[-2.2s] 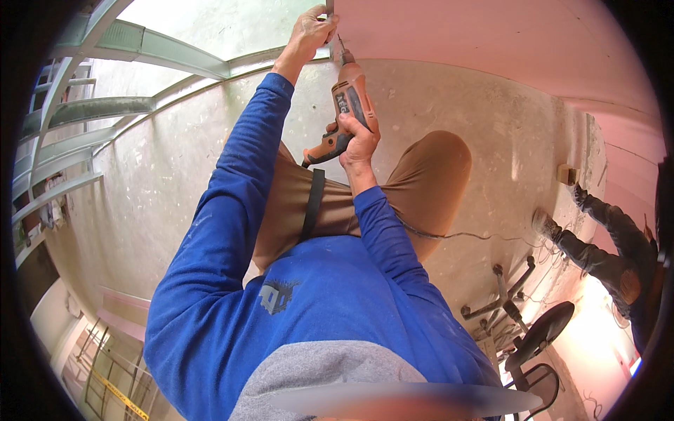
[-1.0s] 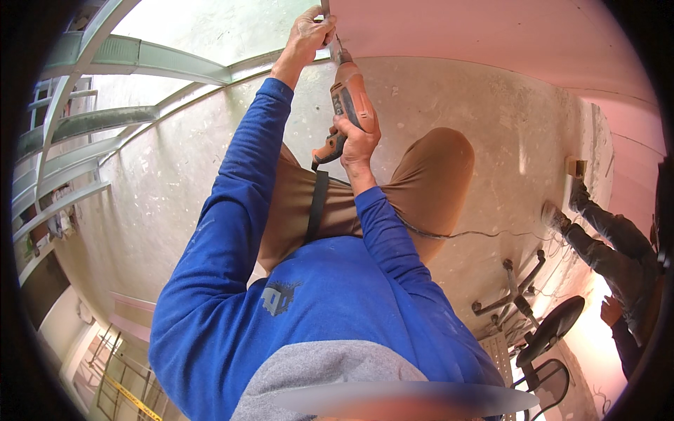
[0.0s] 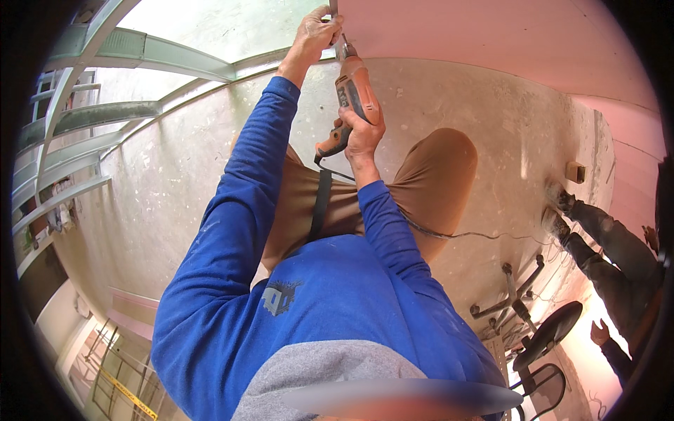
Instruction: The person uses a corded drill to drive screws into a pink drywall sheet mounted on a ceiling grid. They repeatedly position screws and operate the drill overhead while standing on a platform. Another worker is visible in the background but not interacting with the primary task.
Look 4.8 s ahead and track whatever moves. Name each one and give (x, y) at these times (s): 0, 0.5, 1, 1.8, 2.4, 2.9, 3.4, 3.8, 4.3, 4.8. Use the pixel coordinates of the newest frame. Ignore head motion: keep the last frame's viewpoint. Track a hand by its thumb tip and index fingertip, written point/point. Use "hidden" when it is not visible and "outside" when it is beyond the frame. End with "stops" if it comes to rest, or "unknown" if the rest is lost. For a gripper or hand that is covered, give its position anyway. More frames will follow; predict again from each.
orange corded drill: (357, 95) (356, 94) (354, 93) (353, 90) (361, 114) (409, 99) (454, 54) (463, 24) (459, 18) hidden
handful of black screws: hidden hidden hidden hidden hidden hidden hidden (333, 69) (330, 135) (297, 346)
left hand: (343, 18)/(342, 16) (342, 17)/(342, 16) (343, 17)/(342, 15) (340, 18)/(342, 13) (340, 32)/(329, 24) (341, 33)/(332, 32) (323, 35)/(324, 39) (337, 54)/(339, 59) (361, 115)/(362, 114) (334, 290)/(338, 295)
right hand: (343, 111)/(359, 92) (341, 109)/(358, 88) (338, 109)/(360, 87) (337, 106)/(359, 82) (346, 123)/(361, 112) (391, 116)/(409, 96) (418, 105)/(476, 59) (429, 68)/(493, 25) (445, 79)/(497, 26) unknown

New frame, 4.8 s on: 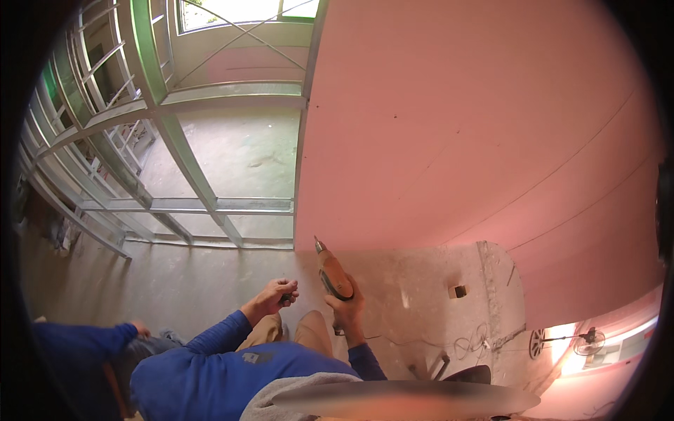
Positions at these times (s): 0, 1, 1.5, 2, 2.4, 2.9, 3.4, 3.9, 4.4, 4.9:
orange corded drill: (334, 276) (330, 296) (360, 283) (364, 282) (364, 289) (361, 294) (359, 299) (363, 294) (385, 286) (411, 285)
handful of black screws: (286, 297) (285, 253) (303, 247) (304, 244) (302, 252) (291, 259) (289, 256) (301, 253) (309, 248) (282, 254)
black drywall screw: hidden hidden hidden (311, 238) (306, 245) hidden hidden hidden (324, 215) (373, 175)
left hand: (294, 280)/(294, 288) (286, 224)/(288, 237) (302, 219)/(307, 231) (297, 220)/(304, 231) (292, 227)/(300, 238) (279, 232)/(285, 242) (278, 228)/(283, 239) (293, 227)/(297, 237) (300, 220)/(309, 228) (277, 227)/(286, 231)
right hand: (327, 296)/(341, 274) (322, 324)/(337, 293) (358, 313)/(365, 282) (367, 314)/(370, 281) (371, 320)/(372, 287) (369, 324)/(370, 288) (363, 328)/(366, 292) (367, 324)/(372, 289) (386, 318)/(391, 278) (399, 323)/(419, 276)

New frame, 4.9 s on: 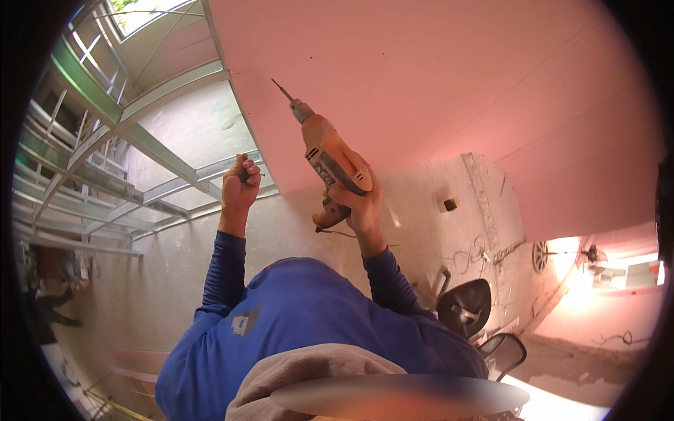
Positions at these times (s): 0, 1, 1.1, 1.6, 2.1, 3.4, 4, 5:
orange corded drill: (335, 160) (374, 180) (381, 177) (459, 162) (460, 146) (459, 133) (457, 133) (450, 135)
handful of black screws: (244, 175) (244, 195) (249, 193) (316, 192) (363, 161) (391, 180) (393, 175) (415, 105)
black drywall screw: (276, 83) (366, 94) (376, 91) (455, 102) (454, 99) (446, 95) (446, 94) (441, 97)
left hand: (236, 155)/(244, 155) (247, 175)/(249, 179) (252, 175)/(254, 180) (318, 176)/(320, 180) (368, 150)/(368, 152) (393, 167)/(392, 166) (394, 161)/(395, 159) (421, 96)/(422, 97)
right hand: (332, 193)/(343, 153) (360, 198)/(384, 175) (369, 194)/(391, 173) (457, 173)/(456, 163) (458, 153)/(459, 145) (461, 141)/(460, 131) (459, 141)/(458, 131) (450, 142)/(449, 136)

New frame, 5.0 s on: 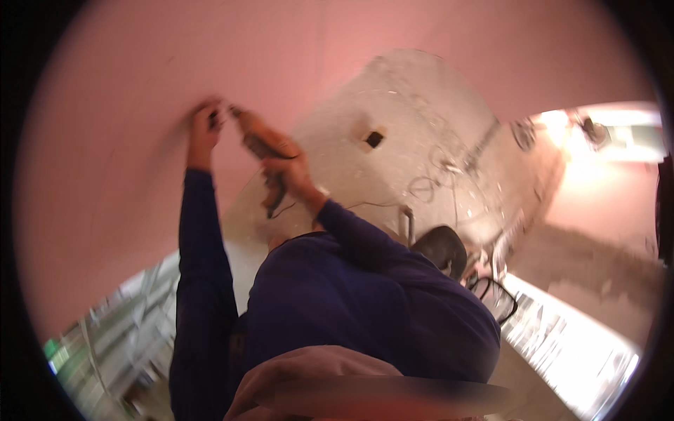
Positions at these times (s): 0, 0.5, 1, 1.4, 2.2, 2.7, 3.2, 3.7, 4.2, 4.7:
handful of black screws: (214, 120) (224, 111) (224, 113) (223, 113) (228, 151) (236, 189) stops
left hand: (214, 100)/(216, 100) (222, 93)/(226, 96) (223, 94)/(227, 97) (222, 94)/(226, 97) (223, 137)/(228, 130) (232, 175)/(234, 174) stops

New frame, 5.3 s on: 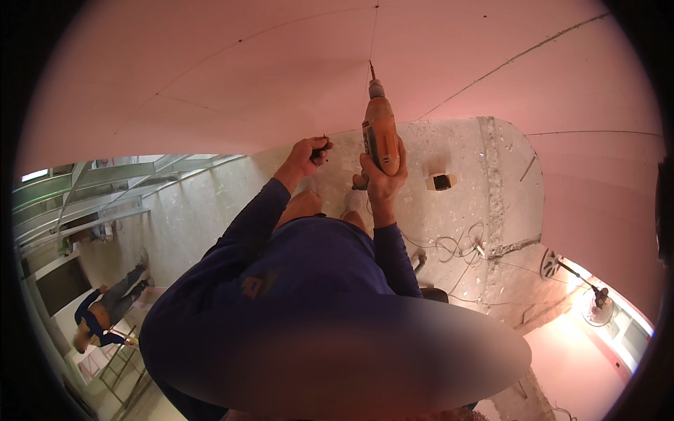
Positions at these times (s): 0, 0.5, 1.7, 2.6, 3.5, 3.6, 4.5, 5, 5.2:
orange corded drill: (380, 135) (381, 135) (378, 127) (381, 155) (381, 172) (380, 168) (377, 151) stops
handful of black screws: (318, 153) (319, 152) (322, 152) (316, 148) (353, 125) (355, 120) (352, 107) stops
black drywall screw: hidden hidden hidden (319, 130) (357, 109) (359, 106) (363, 95) stops
left hand: (325, 138)/(326, 140) (326, 139)/(327, 140) (329, 138)/(330, 138) (318, 130)/(322, 132) (358, 105)/(362, 110) (360, 102)/(364, 108) (361, 94)/(364, 99) (362, 91)/(364, 96) (360, 95)/(362, 101)
right hand: (366, 157)/(390, 135) (366, 157)/(391, 134) (367, 151)/(394, 125) (374, 183)/(393, 153) (371, 196)/(389, 172) (370, 192)/(389, 169) (367, 167)/(380, 152) (364, 163)/(377, 149) (365, 162)/(377, 148)

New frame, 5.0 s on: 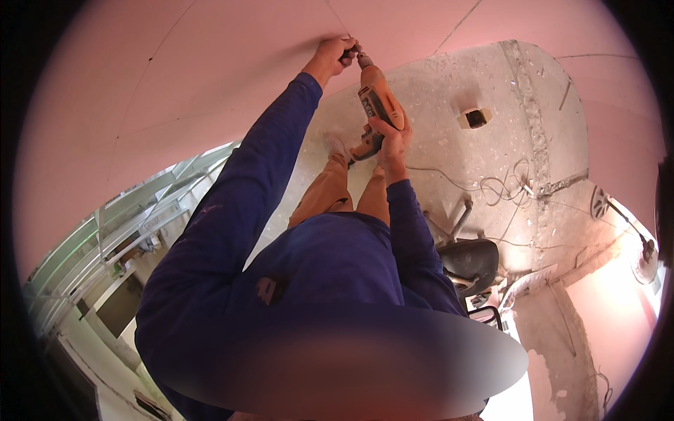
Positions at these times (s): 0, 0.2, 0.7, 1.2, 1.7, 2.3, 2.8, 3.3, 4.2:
orange corded drill: (380, 99) (381, 99) (382, 98) (380, 94) (381, 93) (380, 92) (377, 86) (376, 83) (397, 133)
handful of black screws: (347, 55) (347, 61) (331, 125) (329, 128) (327, 134) (325, 134) (319, 138) (320, 142) (317, 151)
left hand: (353, 38)/(357, 42) (351, 43)/(356, 49) (334, 106)/(340, 112) (331, 113)/(336, 117) (332, 118)/(336, 123) (331, 119)/(335, 124) (322, 122)/(327, 126) (322, 127)/(327, 130) (318, 140)/(322, 137)
right hand: (372, 119)/(385, 99) (373, 117)/(385, 97) (374, 116)/(385, 97) (372, 114)/(384, 94) (373, 115)/(386, 94) (370, 114)/(386, 91) (367, 108)/(385, 85) (367, 105)/(386, 80) (392, 156)/(406, 131)

